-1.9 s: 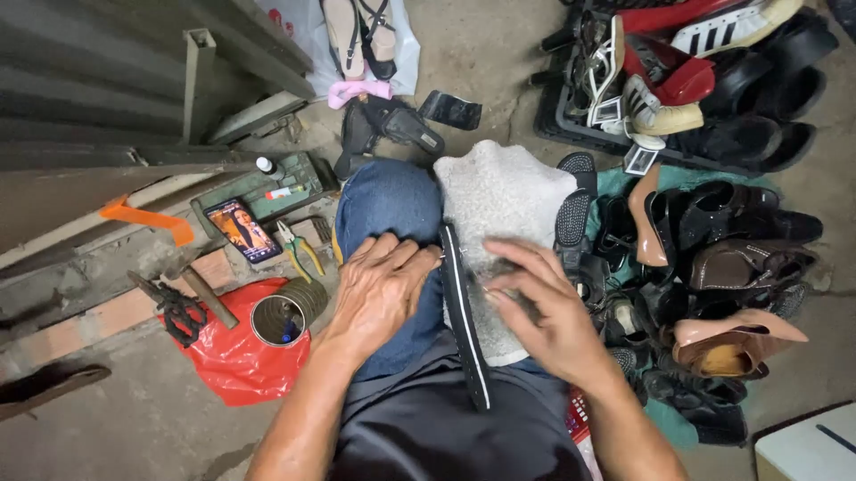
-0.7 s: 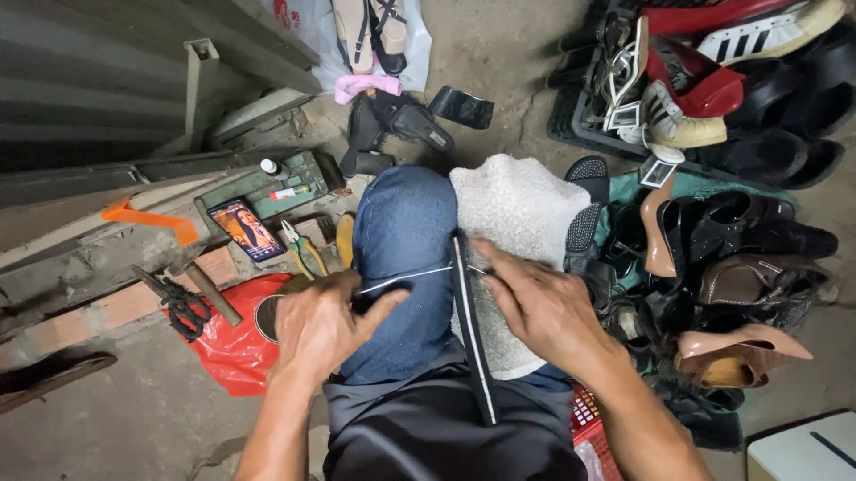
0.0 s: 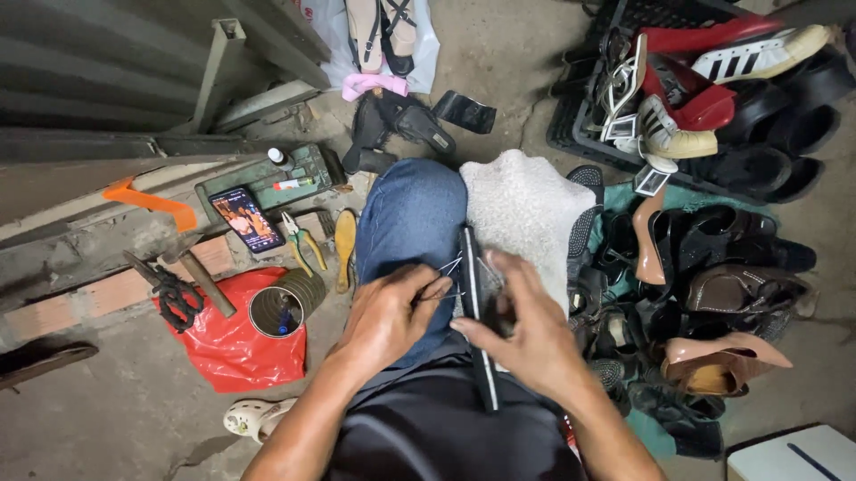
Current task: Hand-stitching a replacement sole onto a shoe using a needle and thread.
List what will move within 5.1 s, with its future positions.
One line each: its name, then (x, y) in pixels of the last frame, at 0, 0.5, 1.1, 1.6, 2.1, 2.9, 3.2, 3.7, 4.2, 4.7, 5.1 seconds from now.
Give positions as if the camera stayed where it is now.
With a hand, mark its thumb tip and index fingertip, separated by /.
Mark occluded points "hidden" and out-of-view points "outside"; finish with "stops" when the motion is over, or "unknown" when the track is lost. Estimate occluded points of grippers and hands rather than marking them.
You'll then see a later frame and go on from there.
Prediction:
black sandal sole with white stitching: (477, 318) (483, 321) (481, 322) (481, 322) (481, 322) (530, 319) (553, 304) (589, 303) (594, 302) (603, 325) (563, 353)
stitching awl needle: (444, 294) (463, 279) (376, 289) (454, 300) (470, 303) (418, 271) (469, 276) (509, 278) (514, 273) (516, 274) (498, 278)
white stitching thread: (451, 266) (463, 255) (432, 264) (488, 279) (493, 304) (464, 260) (464, 260) (464, 260) (464, 260) (464, 260) (471, 269)
left hand: (443, 288)/(428, 298) (464, 269)/(460, 259) (393, 290)/(400, 280) (452, 286)/(455, 287) (446, 296)/(464, 274) (416, 302)/(420, 270) (446, 305)/(466, 273) (480, 307)/(502, 291) (483, 298)/(511, 284) (475, 299)/(519, 279) (483, 292)/(514, 266)
right hand: (458, 324)/(485, 255) (473, 312)/(489, 272) (516, 292)/(512, 296) (554, 290)/(545, 310) (536, 337)/(532, 361) (529, 356)/(566, 297) (567, 321)/(585, 277) (606, 324)/(643, 281) (604, 323)/(642, 279) (569, 329)/(609, 274) (533, 353)/(562, 305)

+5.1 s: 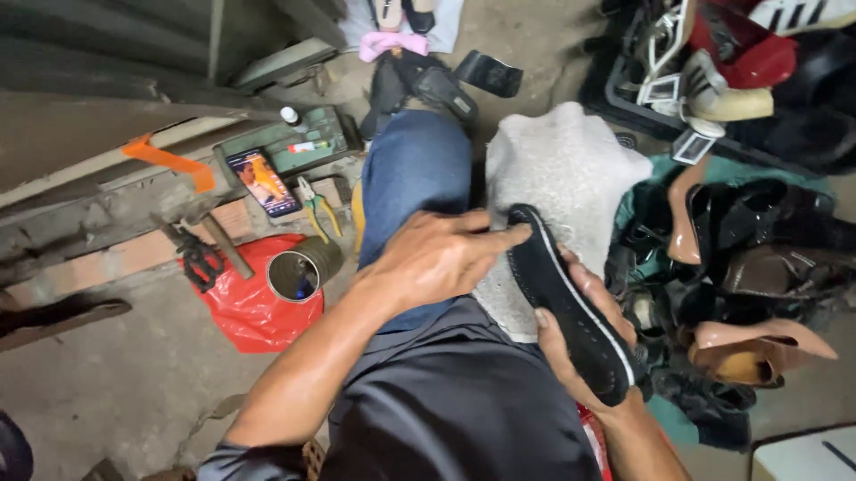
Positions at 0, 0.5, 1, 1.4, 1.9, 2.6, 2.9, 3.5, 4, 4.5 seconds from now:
black sandal sole with white stitching: (568, 305) (468, 299) (468, 299) (468, 299) (483, 274) (489, 267) (490, 271) (492, 278) stops
stitching awl needle: (509, 237) (489, 242) (472, 240) (481, 226) (478, 225) (418, 231) (467, 265) (452, 257) (449, 254) (386, 244)
white stitching thread: (482, 229) (491, 242) (499, 254) (511, 232) (504, 239) (453, 218) (470, 229) (465, 235) (471, 231) (449, 217)
left hand: (494, 253)/(528, 227) (471, 249)/(475, 243) (466, 242)/(452, 254) (468, 229)/(465, 240) (478, 243)/(466, 233) (428, 235)/(422, 253) (462, 260)/(461, 260) (454, 252)/(447, 237) (453, 258)/(456, 252) (407, 235)/(405, 205)
right hand: (544, 318)/(578, 268) (531, 340)/(539, 274) (496, 262)/(497, 262) (518, 246)/(507, 231) (516, 262)/(509, 213) (562, 297)/(568, 305) (477, 319)/(493, 276) (488, 306)/(512, 248) (494, 302)/(506, 266) (536, 240)/(555, 207)

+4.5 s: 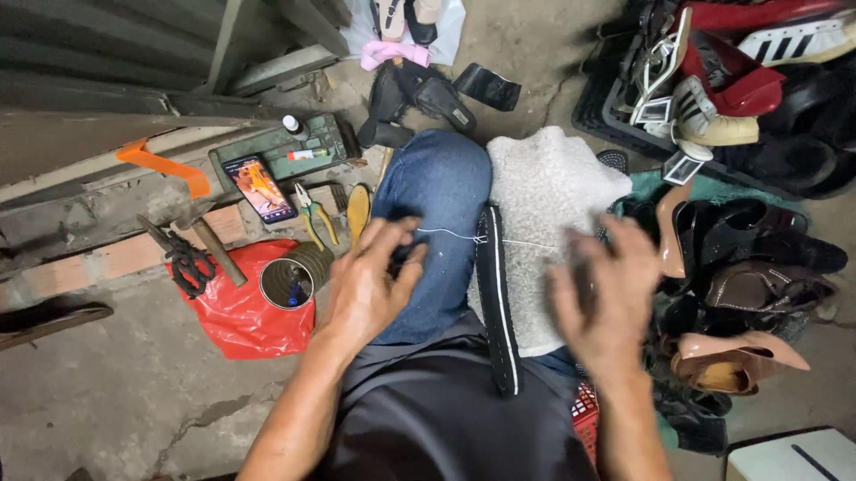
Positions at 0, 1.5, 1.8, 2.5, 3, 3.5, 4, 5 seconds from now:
black sandal sole with white stitching: (496, 299) (509, 306) (579, 298) (599, 279) (605, 283) (574, 308) (511, 316) (490, 316)
stitching awl needle: (399, 263) (484, 292) (504, 248) (538, 253) (547, 249) (518, 251) (493, 253) (479, 263)
white stitching thread: (457, 235) (515, 239) (515, 239) (515, 239) (515, 239) hidden hidden (515, 259)
left hand: (419, 254)/(418, 224) (478, 280)/(489, 256) (489, 276)/(499, 246) (501, 287)/(524, 270) (503, 279)/(542, 261) (499, 265)/(535, 240) (456, 269)/(482, 254) (473, 264)/(468, 271)
right hand: (546, 263)/(566, 232) (480, 350)/(526, 294) (556, 306)/(582, 263) (588, 297)/(587, 305) (591, 295)/(585, 307) (549, 319)/(574, 273) (520, 345)/(529, 294) (535, 280)/(530, 271)

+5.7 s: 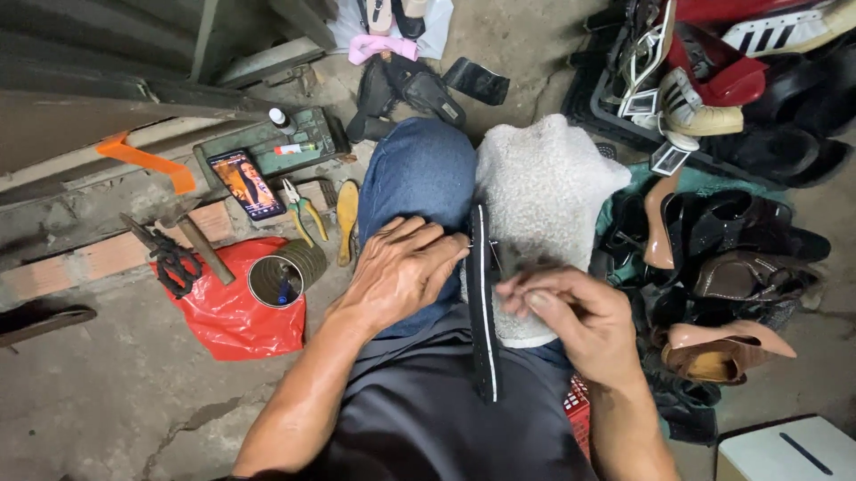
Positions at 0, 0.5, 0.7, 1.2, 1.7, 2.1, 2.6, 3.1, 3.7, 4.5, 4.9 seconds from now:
black sandal sole with white stitching: (483, 302) (490, 290) (491, 295) (495, 294) (495, 294) (497, 295) (511, 290) (511, 281) (486, 278) (486, 278) (513, 278)
stitching awl needle: (471, 246) (474, 236) (475, 241) (383, 251) (462, 268) (477, 275) (473, 254) (485, 247) (407, 250) (447, 278) (466, 278)
white stitching thread: (498, 261) (503, 245) (505, 247) (443, 243) (510, 268) (472, 299) (482, 235) (479, 206) (534, 224) (521, 258) (522, 250)
left hand: (464, 249)/(459, 254) (464, 240)/(457, 251) (477, 247)/(456, 256) (420, 264)/(363, 270) (452, 266)/(461, 235) (471, 269)/(474, 258) (466, 244)/(448, 250) (473, 247)/(472, 242) (417, 254)/(421, 248) (449, 283)/(465, 263) (473, 278)/(487, 269)
right hand: (529, 298)/(513, 294) (506, 260)/(497, 229) (509, 266)/(498, 224) (515, 284)/(515, 284) (549, 348)/(546, 320) (545, 342)/(499, 309) (498, 335)/(524, 286) (497, 334)/(520, 276) (655, 256)/(667, 234) (593, 369)/(556, 300) (532, 373)/(554, 297)

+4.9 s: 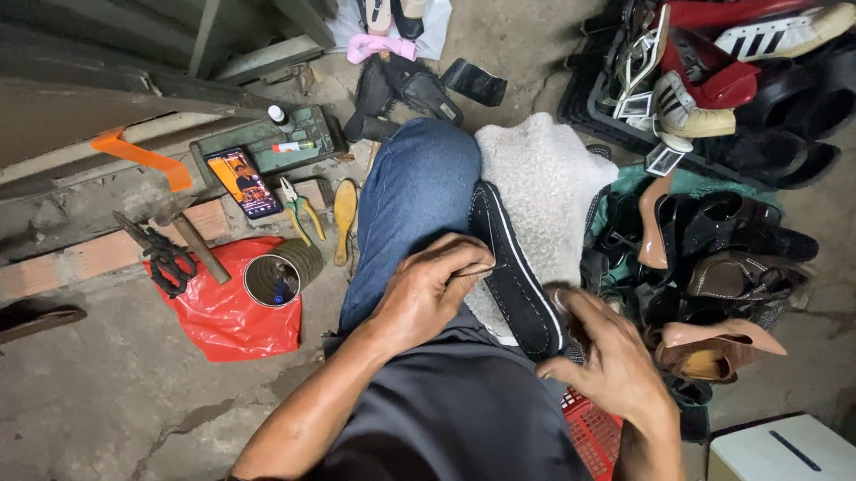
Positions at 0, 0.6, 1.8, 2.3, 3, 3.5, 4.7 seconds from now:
black sandal sole with white stitching: (516, 273) (529, 273) (609, 276) (623, 278) (633, 276) (628, 275) (513, 331)
stitching awl needle: (469, 273) (486, 275) (522, 252) (535, 264) (540, 248) (540, 248) (502, 264)
left hand: (476, 272)/(490, 264) (497, 270)/(502, 263) (480, 282)/(511, 251) (498, 290)/(529, 269) (503, 277)/(533, 258) (505, 276)/(535, 260) (496, 271)/(486, 273)
right hand: (535, 367)/(555, 293) (513, 318)/(546, 274) (636, 288)/(647, 288) (615, 257)/(641, 245) (620, 264)/(628, 276) (605, 273)/(612, 283) (536, 341)/(540, 294)

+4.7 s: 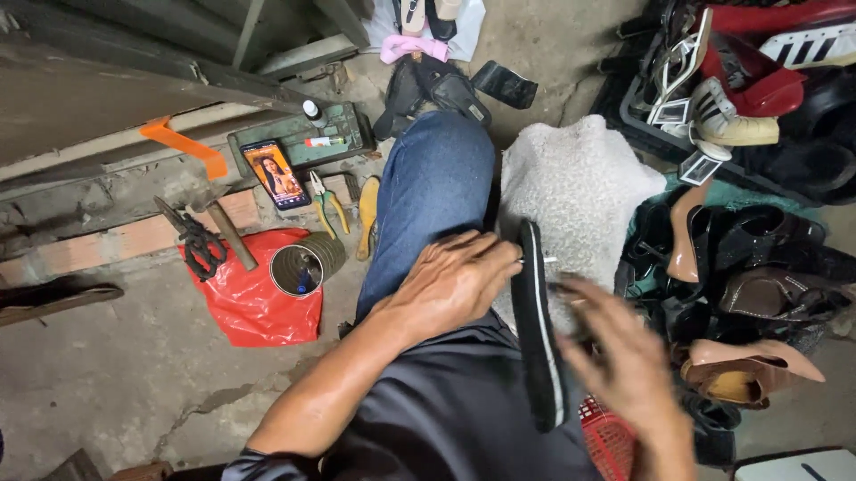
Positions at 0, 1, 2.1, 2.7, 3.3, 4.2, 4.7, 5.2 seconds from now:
black sandal sole with white stitching: (538, 325) (538, 325) (512, 289) (517, 288) (517, 288) (518, 287) (511, 289) (511, 289)
stitching awl needle: (523, 261) (523, 270) (500, 245) (450, 251) (486, 264) (501, 261) (435, 269) (488, 266)
white stitching thread: hidden (554, 288) (524, 246) (487, 245) (539, 279) (499, 232) (488, 243) (496, 241)
left hand: (516, 267)/(505, 268) (514, 274)/(506, 276) (507, 255)/(486, 254) (467, 257)/(429, 259) (488, 260)/(499, 244) (491, 255)/(493, 250) (445, 278)/(454, 269) (487, 257)/(488, 234)
right hand: (554, 342)/(561, 295) (582, 316)/(571, 304) (536, 274)/(509, 254) (553, 297)/(539, 282) (549, 341)/(555, 318) (498, 383)/(549, 288) (631, 295)/(599, 330) (533, 263)/(538, 235)

